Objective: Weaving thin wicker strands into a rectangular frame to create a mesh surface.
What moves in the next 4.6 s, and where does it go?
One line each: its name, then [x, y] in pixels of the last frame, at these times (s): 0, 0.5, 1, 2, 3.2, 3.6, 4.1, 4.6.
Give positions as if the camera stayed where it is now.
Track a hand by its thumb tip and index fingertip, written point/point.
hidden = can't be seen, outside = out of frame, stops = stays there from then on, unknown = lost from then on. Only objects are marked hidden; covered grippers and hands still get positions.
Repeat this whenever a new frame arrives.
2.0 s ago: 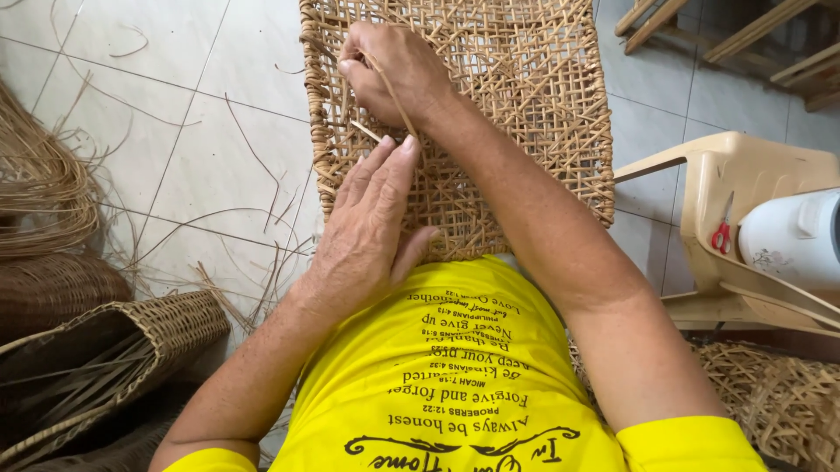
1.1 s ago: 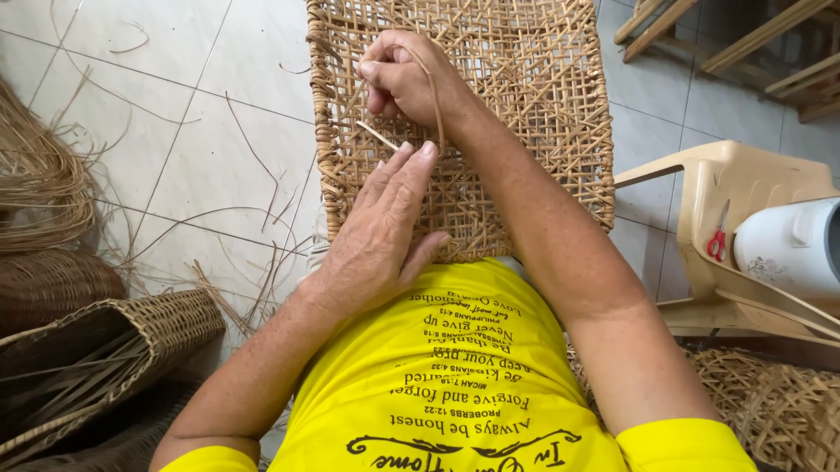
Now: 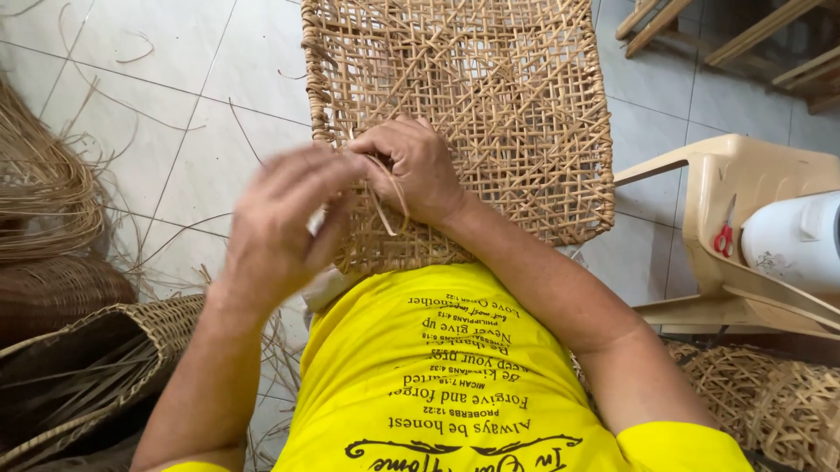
rectangular woven wicker frame: [459, 128] [463, 130] [465, 125] [466, 124] [472, 121] [478, 117] [471, 139] [466, 146]
thin wicker strand: [391, 181] [387, 182] [364, 165] [323, 62] hidden [239, 10] [312, 105] [311, 101]
left hand: [353, 194]/[363, 164] [348, 116]/[336, 110] [317, 84]/[311, 96] outside unknown
right hand: [347, 159]/[350, 151] [356, 156]/[352, 158] [344, 154]/[350, 143] [367, 162]/[340, 114] [350, 136]/[355, 137] [379, 121]/[370, 117] [379, 122]/[364, 115] [367, 126]/[356, 127]

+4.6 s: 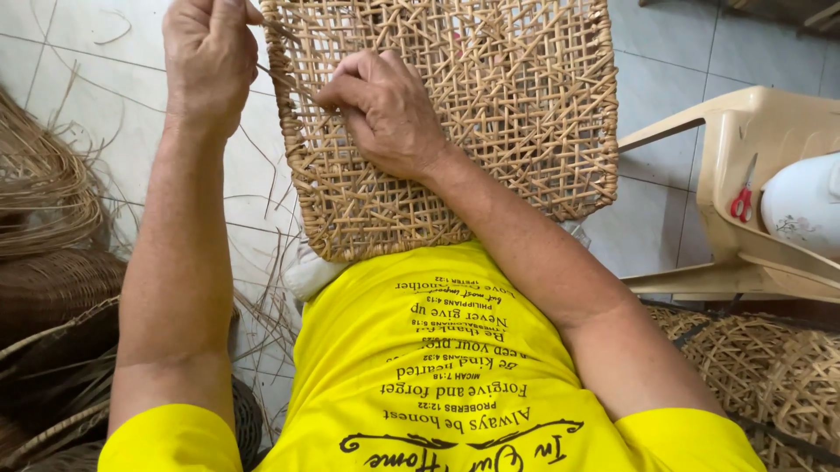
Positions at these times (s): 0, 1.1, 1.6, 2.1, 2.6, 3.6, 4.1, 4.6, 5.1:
rectangular woven wicker frame: [446, 118] [433, 101] [432, 114] [432, 114] [432, 114] [439, 109] stops
thin wicker strand: [273, 75] [199, 64] [111, 42] [257, 37] [357, 86] [371, 137] [375, 39] [387, 41] [366, 25]
left hand: outside/[254, 22] outside unknown
right hand: [338, 100]/[326, 102] [326, 89]/[305, 81] [214, 76]/[179, 66] outside [279, 78]/[272, 60] [323, 88]/[325, 89] [300, 61]/[303, 66] [300, 58]/[308, 67] [301, 53]/[308, 63]

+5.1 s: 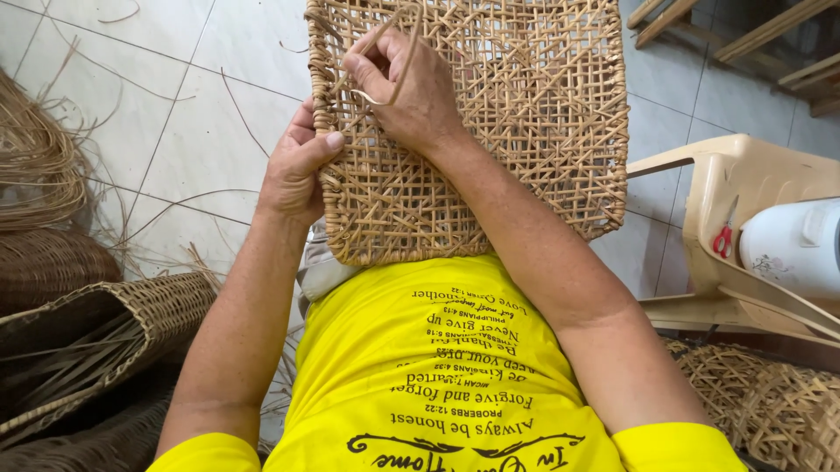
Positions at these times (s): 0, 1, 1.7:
thin wicker strand: [413, 37] [365, 52] [380, 134]
right hand: [348, 56]/[350, 66] [328, 71]/[336, 79] [340, 98]/[341, 88]

